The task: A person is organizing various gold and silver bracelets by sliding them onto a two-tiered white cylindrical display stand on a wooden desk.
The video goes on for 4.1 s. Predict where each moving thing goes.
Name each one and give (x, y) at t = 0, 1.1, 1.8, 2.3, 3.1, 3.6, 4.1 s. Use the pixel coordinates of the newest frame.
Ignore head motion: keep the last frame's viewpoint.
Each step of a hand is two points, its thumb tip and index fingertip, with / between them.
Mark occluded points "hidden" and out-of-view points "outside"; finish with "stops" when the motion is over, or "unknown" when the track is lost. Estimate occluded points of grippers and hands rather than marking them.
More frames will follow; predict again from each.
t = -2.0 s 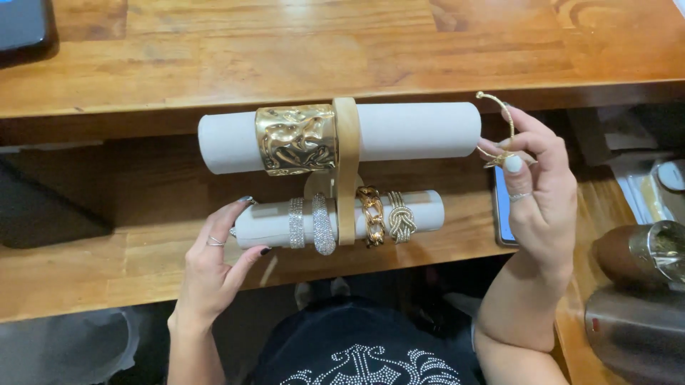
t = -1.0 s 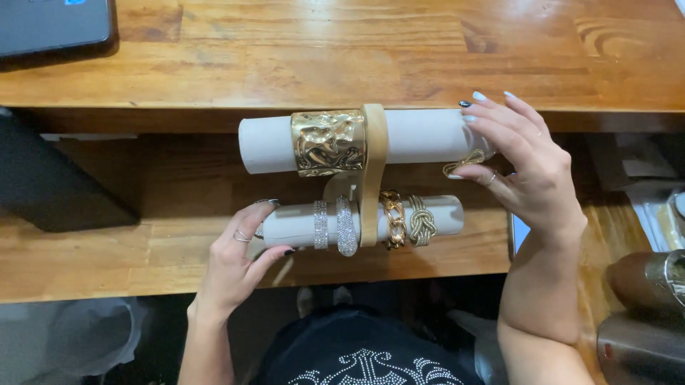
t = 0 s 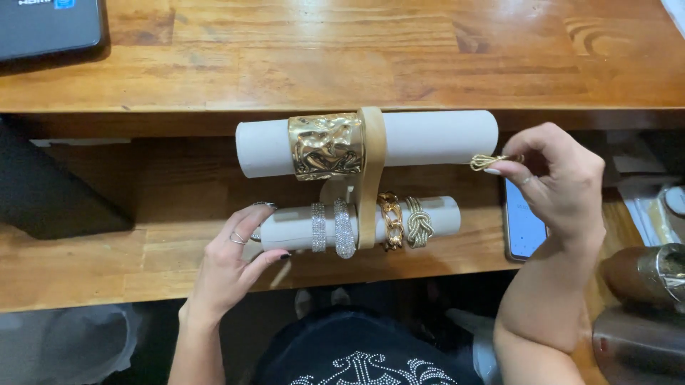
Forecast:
thin gold bow bracelet: (492, 161) (469, 136) (454, 140) (416, 146) stops
gold rhinestone bracelet: hidden hidden hidden hidden (266, 236) (276, 228) (251, 215)
left hand: (283, 252)/(271, 212) (272, 172)/(262, 124) (273, 175)/(259, 131) (278, 178)/(264, 133) (237, 224)/(218, 180) (292, 254)/(285, 235) (248, 234)/(250, 231)
right hand: (490, 165)/(511, 158) (465, 148)/(478, 134) (435, 178)/(450, 109) (391, 188)/(410, 110) (428, 203)/(463, 102) (423, 226)/(457, 141) (465, 248)/(545, 223)

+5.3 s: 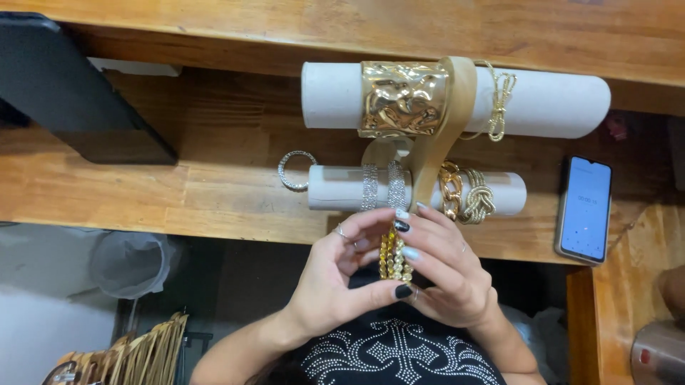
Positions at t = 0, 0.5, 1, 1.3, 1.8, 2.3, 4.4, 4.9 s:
gold rhinestone bracelet: (395, 260) (414, 283) (657, 138) (590, 101) (589, 109) (581, 113) (540, 111) (540, 111)
left hand: (403, 290)/(395, 214) (412, 312)/(407, 231) (319, 178)/(278, 110) (321, 137)/(307, 55) (320, 127)/(317, 62) (323, 124)/(321, 59) (313, 204)/(298, 156) (307, 179)/(306, 155)
right hand: (397, 290)/(409, 256) (411, 316)/(417, 285) (590, 173)/outside (565, 152)/(611, 61) (553, 163)/(594, 65) (532, 159)/(582, 66) unknown

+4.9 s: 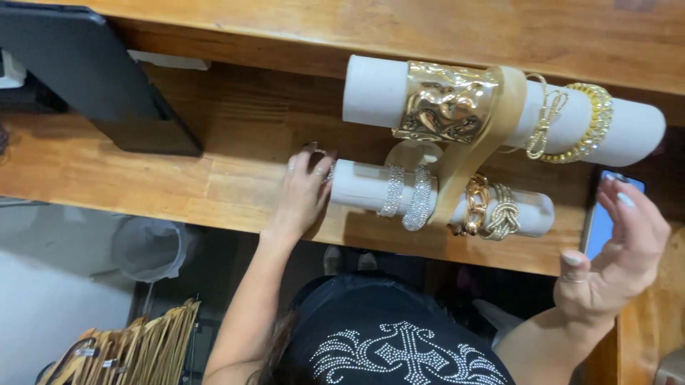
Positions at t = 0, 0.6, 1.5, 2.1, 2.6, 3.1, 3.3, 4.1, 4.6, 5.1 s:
gold rhinestone bracelet: (590, 124) (590, 124) (590, 124) (590, 124) (590, 124) (590, 124) (590, 124) (590, 124) (578, 131) outside
silver crystal bracelet: (321, 166) (316, 180) (341, 182) (349, 182) (369, 189) (361, 184) (359, 185) (375, 189) stops
left hand: (331, 178)/(332, 154) (310, 179)/(313, 150) (349, 187)/(350, 153) (366, 238)/(352, 152) (367, 218)/(379, 161) (359, 210)/(361, 160) (358, 210)/(359, 161) (378, 161)/(356, 141) (375, 123)/(410, 63) (388, 146)/(399, 50)
right hand: (572, 256)/(626, 201) (509, 247)/(555, 197) (511, 229)/(521, 199) (511, 228)/(521, 199) (511, 228)/(522, 195) (482, 243)/(517, 186) (480, 238)/(505, 189) (571, 186)/outside (540, 156)/(586, 89) (653, 167)/outside

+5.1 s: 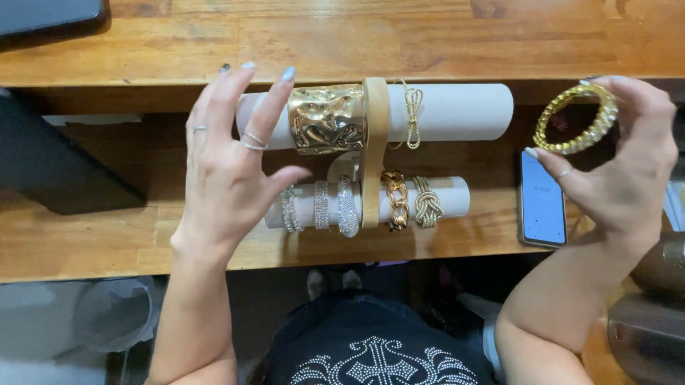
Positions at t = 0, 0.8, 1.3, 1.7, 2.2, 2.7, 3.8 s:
gold rhinestone bracelet: (576, 119) (336, 257) (218, 132) (245, 124) (284, 123) (273, 122) hidden
left hand: (306, 168)/(284, 85) (353, 300)/(331, 208) (231, 158)/(204, 95) (267, 162)/(242, 85) (305, 161)/(277, 86) (293, 162)/(265, 92) (320, 158)/(316, 90)
right hand: (533, 147)/(605, 83) (357, 287)/(337, 262) (458, 152)/(498, 92) (457, 141)/(481, 100) (453, 142)/(479, 100) (452, 144)/(476, 100) (464, 134)/(478, 99)

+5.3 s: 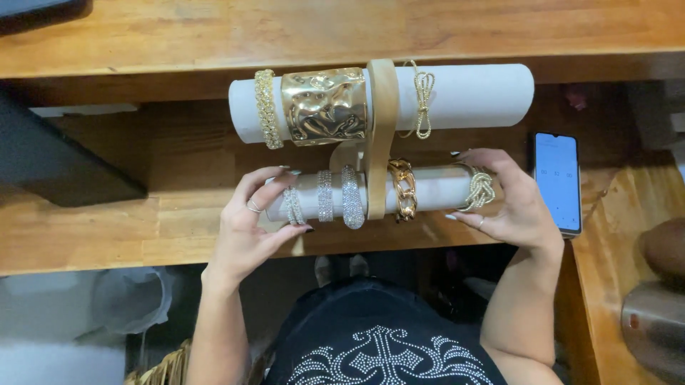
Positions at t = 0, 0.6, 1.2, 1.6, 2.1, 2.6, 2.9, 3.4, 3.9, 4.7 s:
gold knot cuff bracelet: (479, 189) (560, 88) (475, 102) (462, 96) stops
left hand: (306, 224)/(293, 177) (302, 225)/(288, 181) (302, 225)/(291, 180) (303, 226)/(290, 179) (301, 232)/(276, 172) (302, 225)/(290, 182) (302, 225)/(292, 184) (358, 229)/(340, 182) (348, 237)/(330, 174) (298, 222)/(275, 173)
right hand: (452, 213)/(469, 159) (513, 144)/(561, 40) (443, 146)/(470, 57) (429, 149)/(462, 54) (478, 204)/(532, 144) (394, 221)/(398, 170) (409, 219)/(409, 168) (422, 229)/(439, 157) (417, 229)/(439, 159) (404, 226)/(424, 178)

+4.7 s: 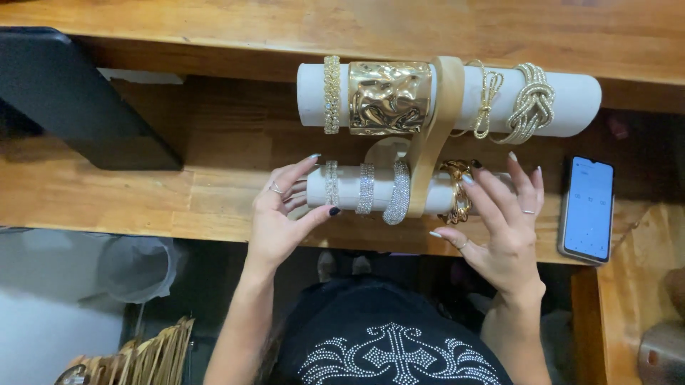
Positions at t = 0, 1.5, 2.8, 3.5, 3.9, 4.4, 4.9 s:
gold rhinestone bracelet: (332, 95) (275, 103) (353, 247) (568, 204) (515, 192) (508, 194) (508, 196)
wide hammered gold cuff: (390, 98) (383, 102) (371, 101) stops
left hand: (333, 212)/(316, 161) (295, 143)/(283, 67) (377, 276)/(339, 223) (456, 264)/(444, 209) (420, 229)/(408, 202) (411, 222)/(399, 195) (352, 214)/(310, 162)
right hand: (437, 230)/(465, 184) (401, 132)/(394, 57) (402, 299)/(403, 259) (553, 234)/(556, 225) (515, 212)/(519, 202) (501, 224)/(512, 201) (499, 229)/(512, 167)

